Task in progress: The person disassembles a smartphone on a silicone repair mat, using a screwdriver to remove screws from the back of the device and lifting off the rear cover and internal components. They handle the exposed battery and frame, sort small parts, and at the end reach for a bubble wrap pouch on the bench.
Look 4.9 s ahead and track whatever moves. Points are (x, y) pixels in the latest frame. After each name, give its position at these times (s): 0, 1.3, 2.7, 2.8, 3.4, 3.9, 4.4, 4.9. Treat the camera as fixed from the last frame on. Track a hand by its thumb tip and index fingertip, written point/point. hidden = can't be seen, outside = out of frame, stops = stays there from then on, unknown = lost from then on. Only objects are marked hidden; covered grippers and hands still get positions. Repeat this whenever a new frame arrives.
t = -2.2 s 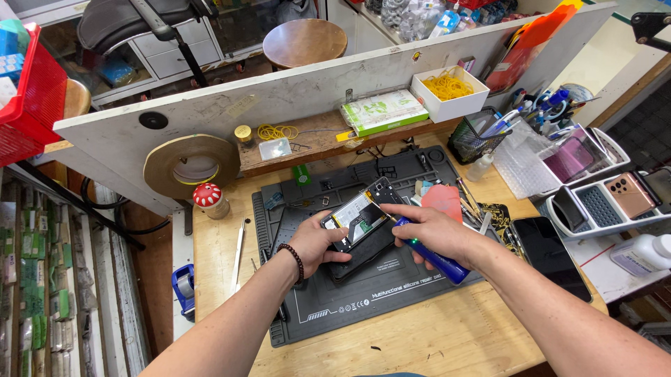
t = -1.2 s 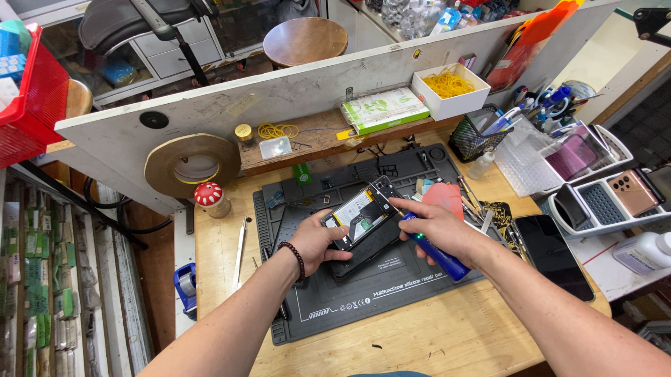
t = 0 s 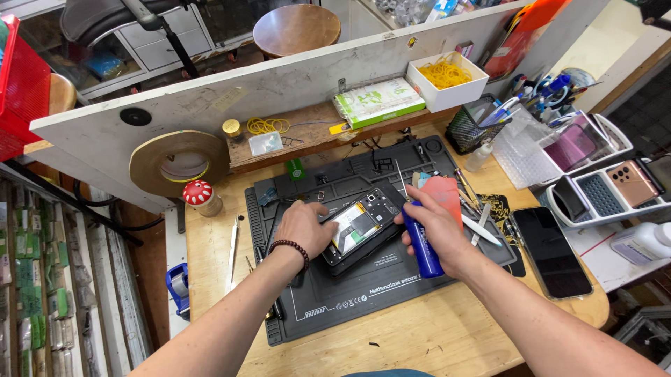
opened smartphone with exposed battery: (356, 224) (369, 219) stops
blue electric rotary tool: (421, 241) (444, 264) (455, 276) (455, 276) (458, 283) (458, 281) (458, 281) (464, 282)
left hand: (333, 227)/(325, 215) (390, 235)/(351, 203) (386, 230)/(352, 213) (387, 230)/(352, 213) (381, 228)/(350, 219) stops
right hand: (407, 206)/(406, 188) (407, 239)/(403, 212) (419, 251)/(413, 224) (419, 253)/(414, 224) (421, 259)/(412, 231) (423, 257)/(414, 229) (423, 256)/(415, 228) (429, 256)/(419, 231)

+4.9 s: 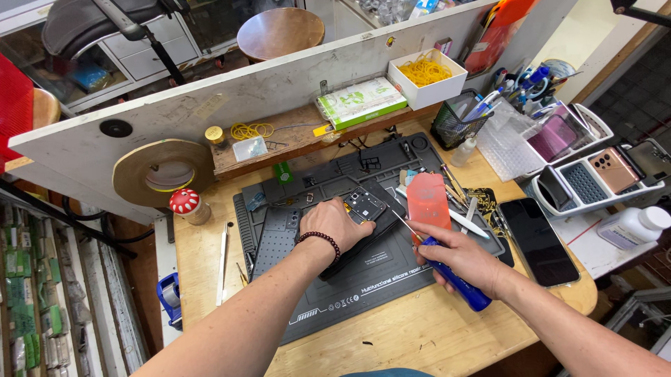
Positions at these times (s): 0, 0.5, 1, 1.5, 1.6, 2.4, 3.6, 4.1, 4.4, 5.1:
opened smartphone with exposed battery: (354, 213) (354, 213) (358, 212) (337, 208) stops
blue electric rotary tool: (455, 274) (444, 267) (438, 249) (402, 253) (380, 251) (302, 261) (278, 252) (285, 254) (303, 260) (325, 274)
left hand: (371, 228)/(340, 216) (375, 232)/(341, 213) (379, 235)/(348, 209) (338, 190)/(346, 187) (320, 187)/(328, 182) (268, 195)/(278, 193) (206, 200)/(219, 198) (210, 203)/(217, 206) (160, 214)/(168, 215) (221, 241)/(225, 227)
right hand: (419, 250)/(409, 226) (409, 244)/(400, 220) (404, 227)/(394, 204) (373, 217)/(354, 212) (351, 216)/(335, 208) (285, 215)/(285, 234) (235, 222)/(239, 234) (234, 236)/(242, 242) (253, 259)/(246, 250) (290, 244)/(295, 250)

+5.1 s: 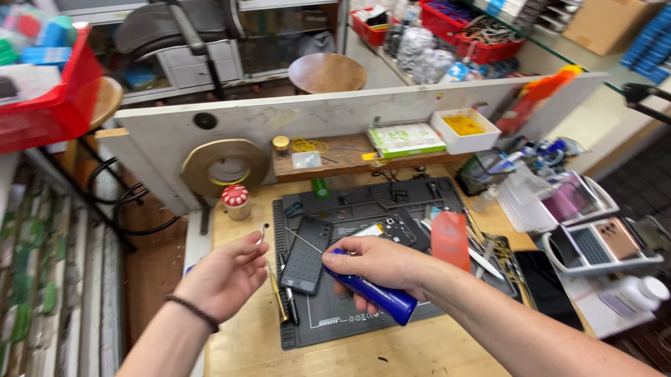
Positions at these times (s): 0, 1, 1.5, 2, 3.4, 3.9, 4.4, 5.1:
opened smartphone with exposed battery: (377, 234) (377, 234) (377, 234) (377, 234) (399, 250) (397, 249) (389, 253) (383, 255)
blue electric rotary tool: (371, 288) (607, 124) (556, 82) (479, 111) (501, 113) stops
left hand: (253, 249)/(257, 237) (429, 221)/(420, 202) (384, 223)/(381, 221) (290, 222)/(292, 220) (371, 285)/(360, 222) (372, 294)/(363, 224) (363, 292)/(345, 226) (354, 295)/(330, 243)
right hand: (329, 260)/(326, 267) (584, 116)/(590, 120) (536, 85)/(553, 81) (463, 126)/(482, 112) (432, 295)/(434, 292) (425, 295)/(430, 294) (423, 294)/(429, 293) (429, 297)/(436, 296)

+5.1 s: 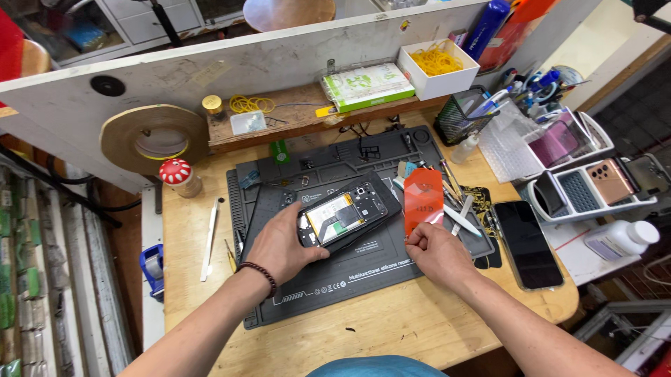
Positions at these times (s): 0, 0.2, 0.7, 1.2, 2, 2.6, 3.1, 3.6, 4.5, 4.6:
opened smartphone with exposed battery: (341, 216) (336, 216) (331, 216) (341, 212) (347, 209) (360, 209) (356, 198) (358, 198) (355, 192) (354, 194)
left hand: (326, 255)/(298, 203) (311, 262)/(281, 207) (323, 257)/(300, 211) (334, 251)/(317, 201) (351, 250)/(330, 205) (368, 211)/(363, 212) (351, 183)/(361, 188) (350, 176)/(362, 184) (357, 218)/(370, 208) (356, 220)/(369, 212)
right hand: (409, 248)/(416, 247) (405, 224)/(408, 221) (387, 215)/(400, 191) (388, 216)/(403, 195) (384, 218)/(388, 231) (385, 209)/(375, 211) (398, 180)/(387, 190) (393, 177)/(383, 186) stops

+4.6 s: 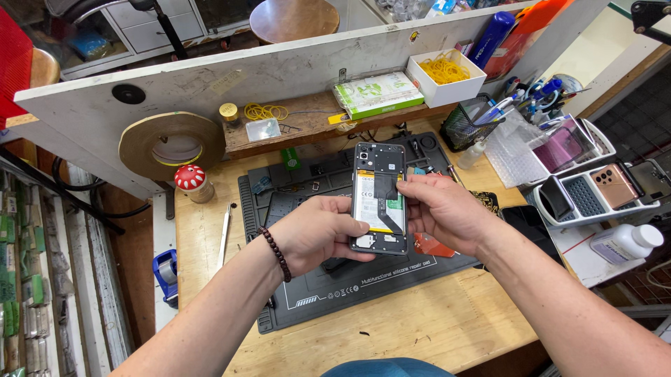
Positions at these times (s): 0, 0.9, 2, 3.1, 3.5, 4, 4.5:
opened smartphone with exposed battery: (379, 198) (377, 200) (366, 209) (371, 203) (363, 209) (361, 210) (367, 200)
left hand: (367, 225)/(379, 217) (368, 228)/(380, 215) (348, 244)/(339, 193) (373, 241)/(354, 182) (378, 234)/(356, 196) (376, 228)/(358, 202) (385, 233)/(355, 189)
right hand: (401, 184)/(389, 193) (386, 223)/(378, 193) (383, 221)/(379, 226) (383, 215)/(374, 220) (389, 207)/(373, 213) (386, 203)/(373, 205) (389, 206)/(377, 207)

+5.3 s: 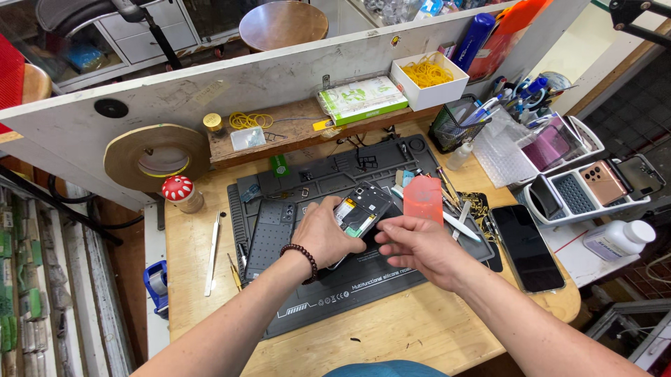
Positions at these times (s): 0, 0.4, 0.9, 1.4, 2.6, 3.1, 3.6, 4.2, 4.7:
opened smartphone with exposed battery: (356, 217) (354, 214) (350, 215) (344, 210) stops
blue tape dispenser: (156, 286) (156, 286) (156, 286) hidden (162, 242) (203, 234) (183, 227) stops
left hand: (361, 248)/(337, 201) (358, 249)/(335, 197) (351, 250)/(331, 203) (188, 221)/(188, 214) (187, 229)/(177, 207) (204, 213)/(191, 199) (225, 248)/(189, 204) (224, 248)/(194, 209) (222, 249)/(194, 207)
right hand: (389, 227)/(380, 230) (378, 222)/(373, 226) (370, 227)/(369, 233) (308, 217)/(309, 224) (258, 230)/(261, 236) (261, 227)/(261, 232) (227, 222)/(233, 228) (228, 227)/(235, 236) (234, 238)/(235, 246)

